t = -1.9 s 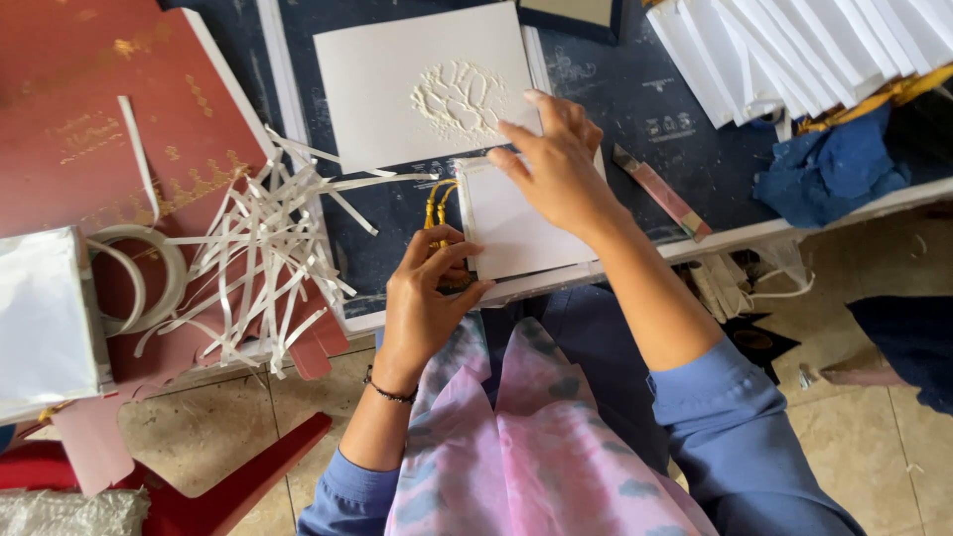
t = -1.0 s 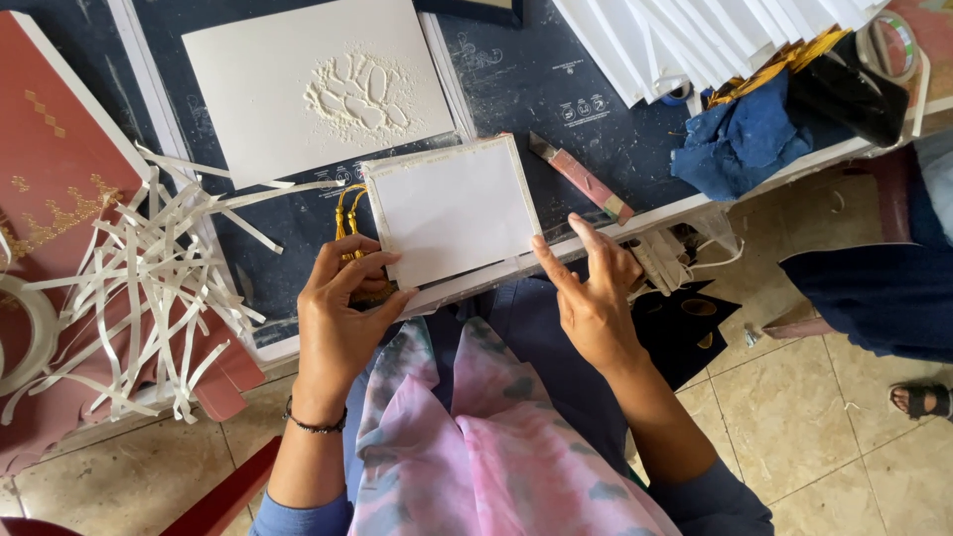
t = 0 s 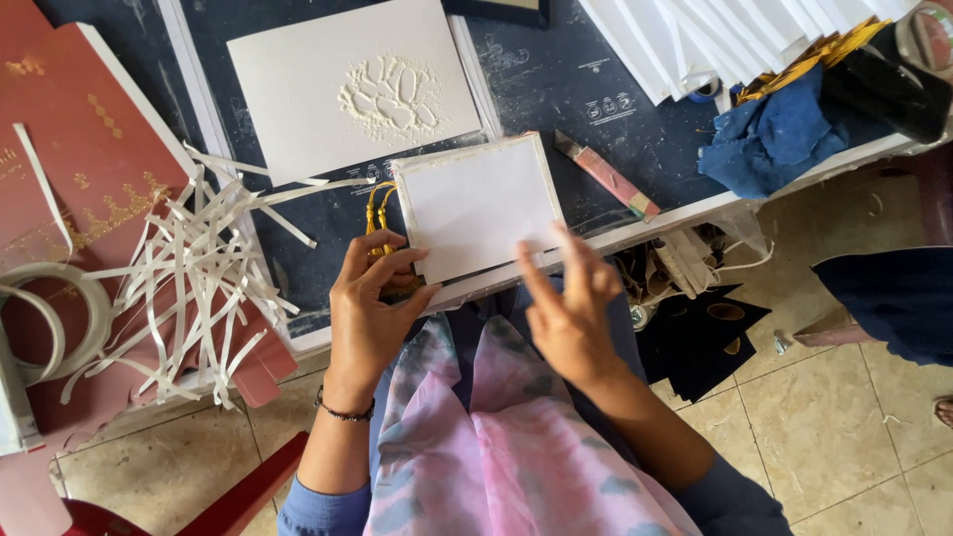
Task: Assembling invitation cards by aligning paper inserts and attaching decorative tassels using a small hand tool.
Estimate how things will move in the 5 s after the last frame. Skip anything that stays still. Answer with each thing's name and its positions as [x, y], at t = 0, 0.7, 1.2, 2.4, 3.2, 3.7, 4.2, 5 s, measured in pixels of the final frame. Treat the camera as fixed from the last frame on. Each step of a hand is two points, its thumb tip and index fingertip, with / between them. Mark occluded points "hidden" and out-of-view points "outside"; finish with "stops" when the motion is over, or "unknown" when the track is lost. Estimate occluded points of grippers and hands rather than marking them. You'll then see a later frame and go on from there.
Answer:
white card with gold tassel: [478, 207] [483, 206] [542, 154] [484, 199] stops
pink craft knife: [608, 174] [608, 174] hidden [591, 163] [580, 245] stops
left hand: [434, 285]/[422, 253] [437, 278]/[422, 255] [429, 279]/[411, 250] [454, 283]/[432, 255] [537, 293]/[544, 269] [525, 287]/[530, 248] [525, 286]/[529, 247] [526, 285]/[553, 244]
right hand: [545, 289]/[517, 249] [566, 211]/[567, 193] [600, 178]/[611, 174] [592, 179]/[599, 148] [592, 258]/[569, 228] [591, 254]/[557, 225] stops

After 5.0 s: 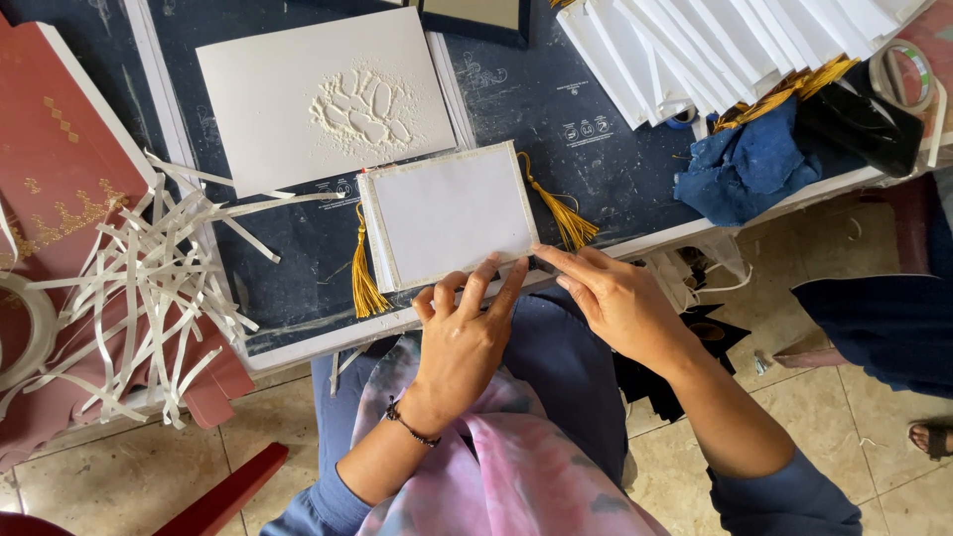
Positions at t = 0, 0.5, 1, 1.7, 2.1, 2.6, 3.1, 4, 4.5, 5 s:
white tape backing strip: hidden hidden hidden hidden hidden hidden hidden [520, 251] [517, 255] [397, 294]
left hand: [496, 305]/[523, 265] [490, 304]/[523, 264] [491, 305]/[525, 263] [489, 308]/[525, 263] [502, 279]/[508, 249] [528, 263]/[520, 257] [525, 258]/[519, 259] [528, 259]/[521, 263] [528, 256]/[517, 255] [358, 306]/[359, 306]
right hand: [562, 277]/[529, 247] [562, 278]/[528, 246] [557, 275]/[532, 246] [554, 271]/[529, 243] [553, 267]/[526, 241] [567, 265]/[559, 271] [570, 257]/[569, 274] [573, 260]/[547, 251] [570, 261]/[556, 265] [507, 277]/[499, 255]

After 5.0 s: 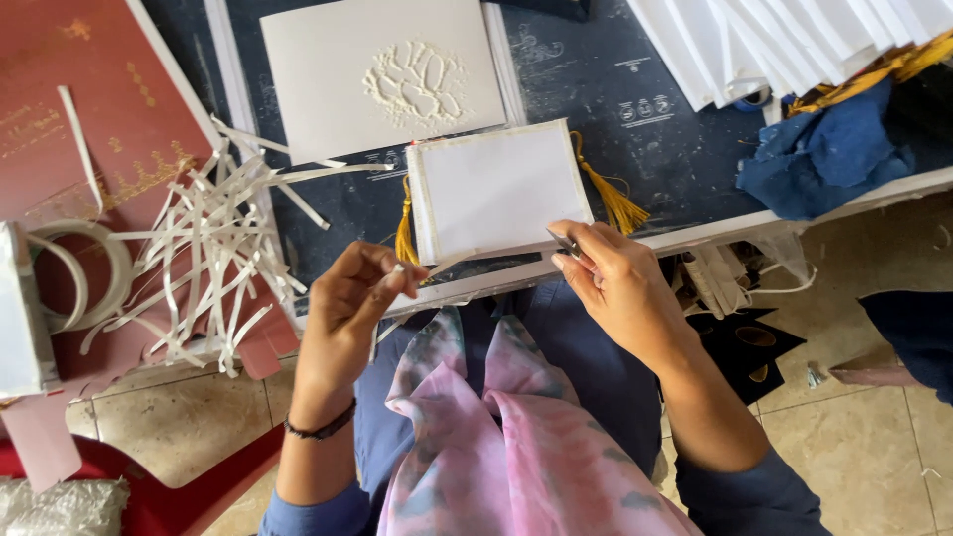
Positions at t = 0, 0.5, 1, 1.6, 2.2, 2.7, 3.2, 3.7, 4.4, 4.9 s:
white card with gold tassel: [503, 191] [503, 191] [501, 188] [503, 187] [503, 192] [503, 192] [499, 193] [481, 191] stops
pink craft knife: [573, 249] [565, 251] [463, 258] [461, 260] [477, 244] [653, 145] [667, 165] stops
white tape backing strip: [439, 268] [394, 316] [420, 286] [424, 300] [254, 304] hidden hidden hidden hidden hidden
left hand: [401, 277]/[402, 277] [340, 318]/[333, 309] [441, 278]/[430, 284] [436, 296]/[430, 321] [253, 297]/[268, 315] [212, 236]/[166, 215] [344, 271]/[343, 260] [428, 270]/[420, 250] stops
right hand: [550, 258]/[544, 236] [558, 267]/[565, 234] [480, 263]/[485, 259] [484, 264]/[485, 260] [486, 253]/[489, 255] [665, 156]/[664, 127] [583, 225]/[579, 206] [527, 175]/[537, 122] [411, 139]/[434, 91] [458, 120]/[447, 101]

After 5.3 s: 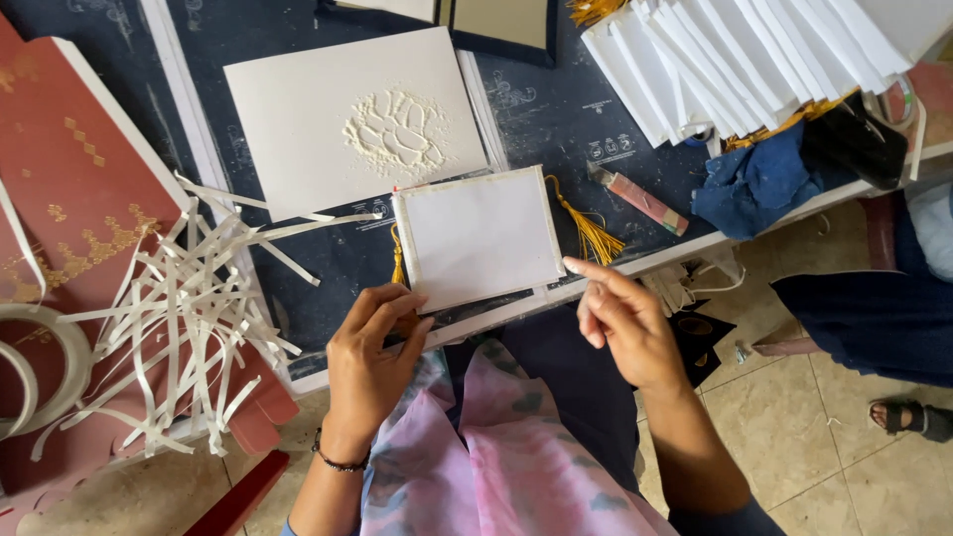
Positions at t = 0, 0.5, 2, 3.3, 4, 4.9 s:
left hand: [427, 319]/[422, 301] [426, 312]/[426, 308] [439, 314]/[441, 297] [442, 310]/[439, 282] [441, 312]/[438, 284] [449, 310]/[439, 283]
right hand: [592, 298]/[569, 264] [544, 319]/[541, 269] [422, 210]/[426, 156] [502, 317]/[463, 303] [441, 221]/[448, 167] [520, 319]/[484, 297]

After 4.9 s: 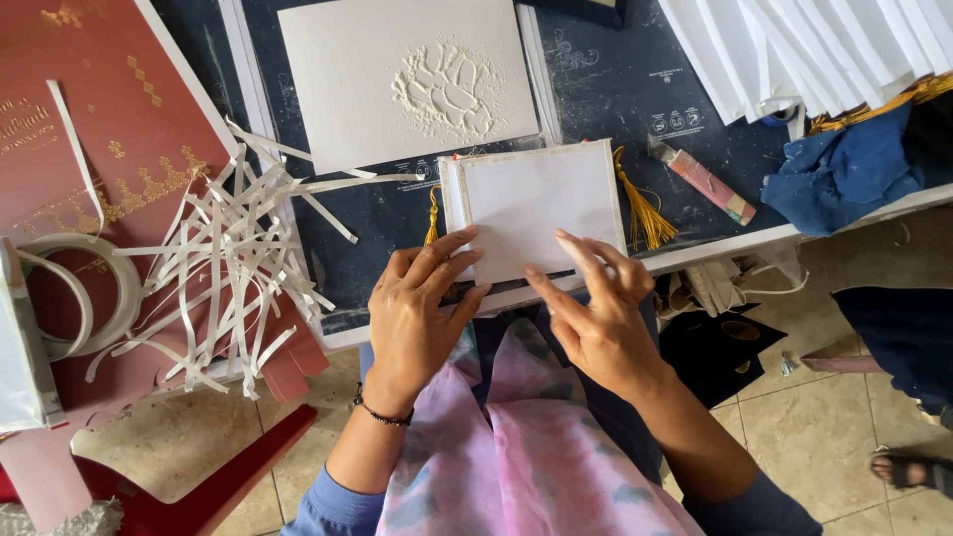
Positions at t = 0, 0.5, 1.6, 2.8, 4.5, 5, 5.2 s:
pink craft knife: [703, 180] [703, 180] [703, 180] [703, 180] [703, 180] [682, 165] [678, 227]
left hand: [486, 282]/[479, 253] [486, 280]/[480, 256] [483, 277]/[477, 252] [485, 281]/[480, 257] [471, 284]/[456, 258] [484, 289]/[469, 266] [483, 289]/[477, 280]
right hand: [559, 300]/[525, 272] [575, 298]/[551, 263] [513, 162]/[499, 126] [659, 279]/[672, 241] outside [674, 173]/[678, 151] [688, 206]/[686, 197]

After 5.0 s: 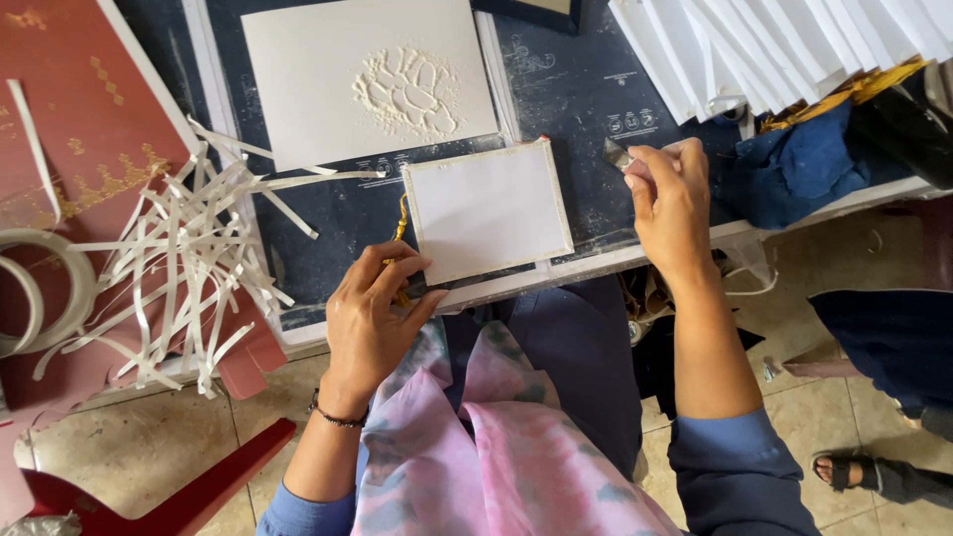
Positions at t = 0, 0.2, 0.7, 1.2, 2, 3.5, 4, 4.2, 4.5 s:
pink craft knife: [634, 165] [632, 224] [599, 192] [622, 256] [581, 266] stops
left hand: [440, 286]/[424, 263] [439, 285]/[432, 276] [429, 288]/[430, 280] [523, 316]/[532, 286] [525, 321]/[545, 269] [510, 312]/[550, 265] stops
right hand: [629, 173]/[630, 152] [640, 204]/[638, 196] [613, 149]/[624, 162] [624, 241]/[611, 233] [582, 278]/[564, 241] [582, 281]/[561, 248] stops

